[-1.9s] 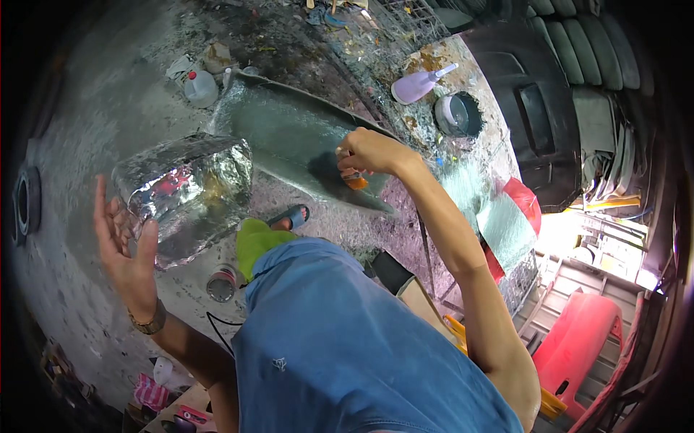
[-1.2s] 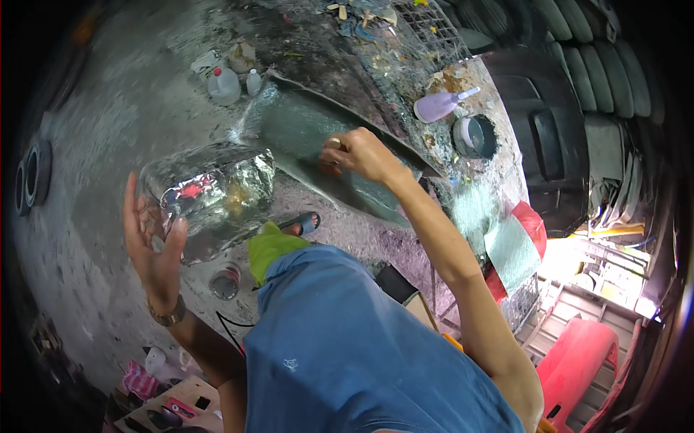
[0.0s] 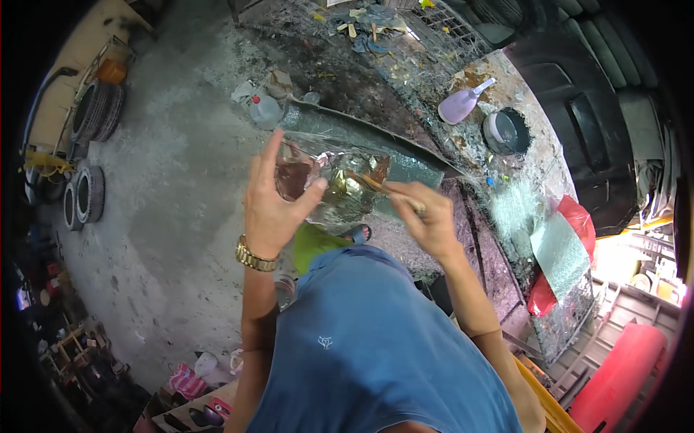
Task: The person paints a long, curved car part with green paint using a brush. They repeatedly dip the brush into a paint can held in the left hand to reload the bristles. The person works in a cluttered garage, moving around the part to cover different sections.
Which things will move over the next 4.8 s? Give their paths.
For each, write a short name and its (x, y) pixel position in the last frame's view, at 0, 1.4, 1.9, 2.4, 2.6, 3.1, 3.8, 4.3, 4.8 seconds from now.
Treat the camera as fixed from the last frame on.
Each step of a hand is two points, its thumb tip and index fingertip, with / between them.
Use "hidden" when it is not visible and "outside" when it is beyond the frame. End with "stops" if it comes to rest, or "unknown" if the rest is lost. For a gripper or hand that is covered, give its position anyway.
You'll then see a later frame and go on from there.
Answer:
shiny open metal tin: (331, 180) (253, 186) (212, 173) (180, 146) (171, 150) (161, 151) (174, 149) (200, 96) (211, 71)
wooden paintbrush with orange bristles: (380, 187) (400, 195) (428, 225) (351, 179) (314, 162) (305, 141) (309, 152) (265, 159) (331, 164)
left hand: (315, 182)/(280, 130) (217, 197)/(183, 172) (176, 186)/(150, 167) (148, 155)/(132, 138) (141, 159)/(126, 144) (134, 160)/(121, 148) (149, 158)/(131, 141) (179, 93)/(175, 66) (192, 65)/(196, 40)
right hand: (394, 199)/(392, 189) (389, 188)/(396, 188) (441, 233)/(436, 227) (348, 181)/(352, 181) (310, 161)/(314, 162) (312, 150)/(313, 144) (316, 151)/(317, 152) (265, 163)/(270, 162) (334, 167)/(336, 167)

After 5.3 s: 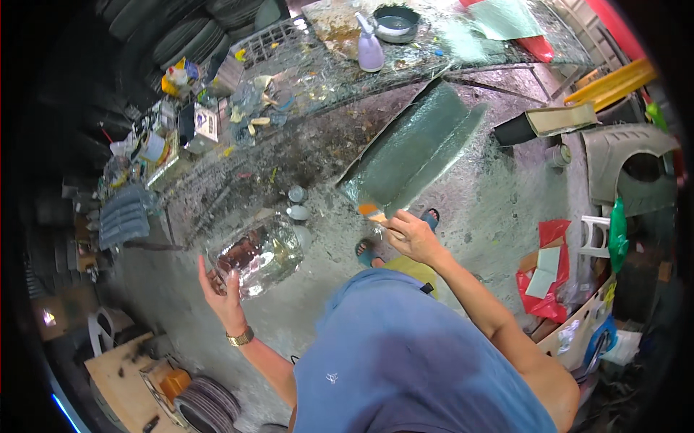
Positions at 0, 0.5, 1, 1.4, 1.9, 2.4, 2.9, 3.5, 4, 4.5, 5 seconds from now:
shiny open metal tin: (257, 253) (252, 251) (243, 250) (246, 253) (232, 242) (233, 232) (234, 234) (241, 228) (233, 243) (241, 231) (273, 234)
wooden paintbrush with orange bristles: (377, 216) (385, 136) (352, 190) (342, 194) (410, 155) (425, 141) (393, 140) (376, 165) (431, 111) (465, 89) (449, 136)
left hand: (231, 272)/(202, 256) (228, 270)/(196, 250) (216, 265)/(186, 245) (219, 266)/(189, 245) (209, 253)/(181, 230) (209, 242)/(180, 219) (207, 242)/(179, 220) (213, 239)/(184, 218) (205, 256)/(179, 246) (208, 245)/(183, 241) (247, 256)/(215, 254)
right hand: (390, 235)/(386, 226) (400, 136)/(394, 135) (347, 202)/(355, 191) (332, 222)/(341, 205) (407, 171)/(410, 164) (425, 153)/(427, 148) (382, 149)/(394, 147) (373, 189)/(380, 174) (449, 104)/(439, 111) (483, 87)/(473, 90) (466, 141)/(459, 137)

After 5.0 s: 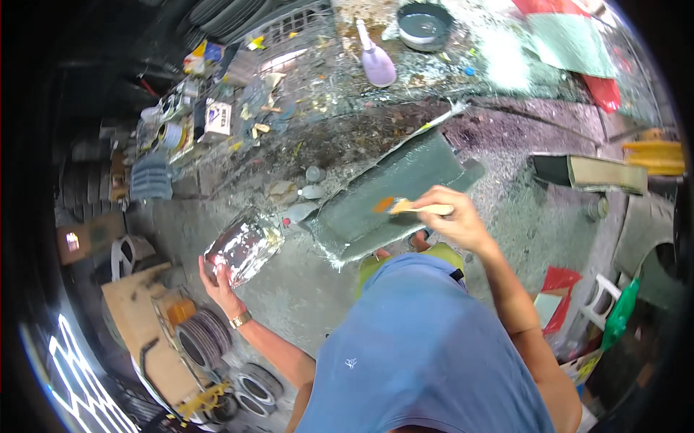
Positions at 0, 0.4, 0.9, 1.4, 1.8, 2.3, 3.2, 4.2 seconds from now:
shiny open metal tin: (244, 248) (247, 264) (223, 238) (209, 236) (215, 247) (189, 263) (192, 256) (189, 243)
wooden paintbrush with orange bristles: (406, 206) (386, 164) (496, 133) (295, 148) (261, 93) (312, 101) (280, 92) (289, 91)
left hand: (219, 265)/(201, 256) (226, 284)/(207, 278) (208, 263)/(204, 257) (203, 257)/(190, 252) (204, 267)/(209, 262) (184, 282)/(188, 279) (189, 277)/(189, 276) (179, 265)/(185, 261)
right hand: (423, 215)/(418, 208) (407, 160)/(401, 157) (533, 159)/(525, 140) (307, 179)/(318, 155) (269, 94)/(274, 89) (308, 96)/(315, 96) (272, 85)/(281, 87) (286, 82)/(293, 84)

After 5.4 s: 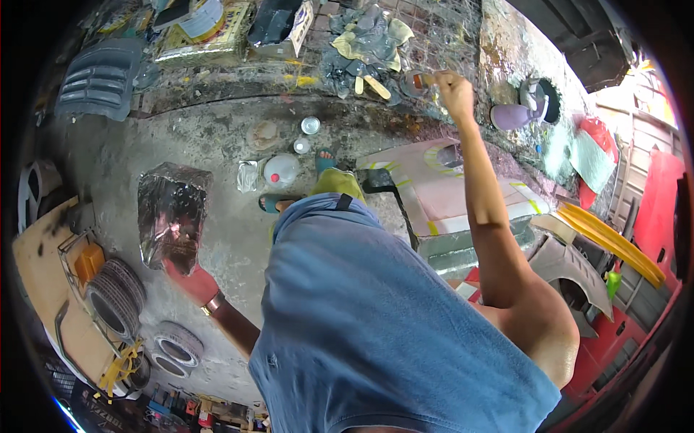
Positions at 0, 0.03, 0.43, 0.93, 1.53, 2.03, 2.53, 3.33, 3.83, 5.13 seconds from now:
shiny open metal tin: (173, 216) (175, 214) (179, 217) (181, 220) (180, 223) (182, 218) (177, 219) (176, 282) (164, 291) (58, 185)
wooden paintbrush with orange bristles: (427, 80) (428, 83) (395, 52) (383, 45) (391, 28) (442, 67) hidden hidden hidden hidden
left hand: (166, 265)/(161, 253) (166, 263)/(161, 251) (169, 263)/(166, 249) (174, 268)/(166, 257) (181, 268)/(167, 261) (181, 263)/(167, 257) (172, 263)/(169, 249) (175, 301)/(183, 299) (165, 300)/(170, 299) (57, 192)/(62, 182)
right hand: (436, 72)/(436, 75) (432, 78)/(433, 81) (414, 46)/(407, 49) (388, 44)/(388, 45) (394, 27)/(396, 31) (453, 59)/(447, 60) (460, 83)/(458, 62) (245, 176)/(248, 168) (223, 155)/(225, 159) (87, 71)/(88, 72)

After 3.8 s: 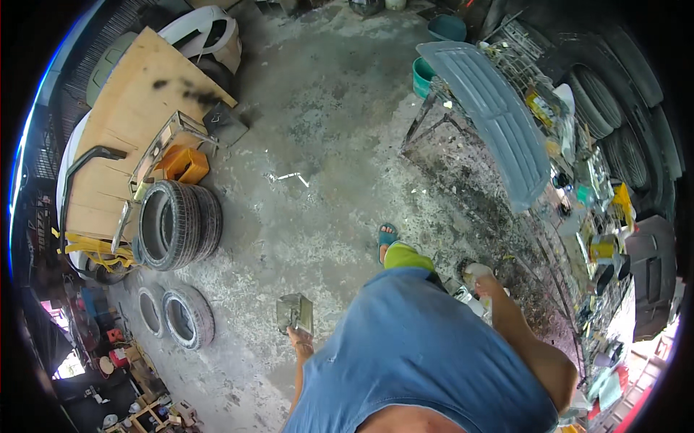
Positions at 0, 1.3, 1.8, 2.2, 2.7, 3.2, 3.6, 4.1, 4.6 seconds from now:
shiny open metal tin: (295, 314) (249, 73) (261, 38) (268, 8) outside outside stops
left hand: (287, 322)/(297, 327) (243, 76)/(255, 76) (254, 40)/(263, 43) (262, 7)/(264, 13) outside outside outside outside outside
right hand: (476, 277)/(476, 282) (382, 35)/(382, 37) outside outside outside outside outside outside outside

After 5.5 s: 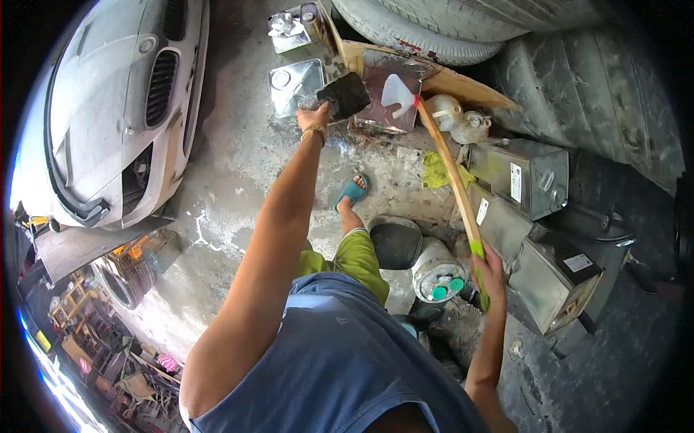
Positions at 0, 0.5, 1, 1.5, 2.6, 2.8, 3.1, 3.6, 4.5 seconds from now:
shiny open metal tin: (339, 99) (322, 112) (322, 116) (347, 106) (345, 95) (306, 122) (232, 208) (236, 324) (280, 362)
long wooden-handled plastic scoop: (450, 168) (403, 129) (415, 153) (452, 186) (447, 183) (403, 157) (390, 141) hidden hidden
left hand: (326, 105)/(304, 109) (310, 120)/(292, 125) (312, 123)/(295, 127) (332, 111)/(319, 114) (329, 107)/(323, 108) (288, 139)/(284, 136) (232, 223)/(234, 223) (242, 331)/(251, 326) (282, 366)/(283, 358)
right hand: (475, 257)/(475, 238) (405, 127)/(399, 134) (437, 180)/(430, 182) (466, 288)/(469, 268) (470, 267)/(469, 257) (443, 175)/(438, 177) (422, 109)/(416, 114) (307, 185)/(313, 179) (181, 339)/(181, 338)

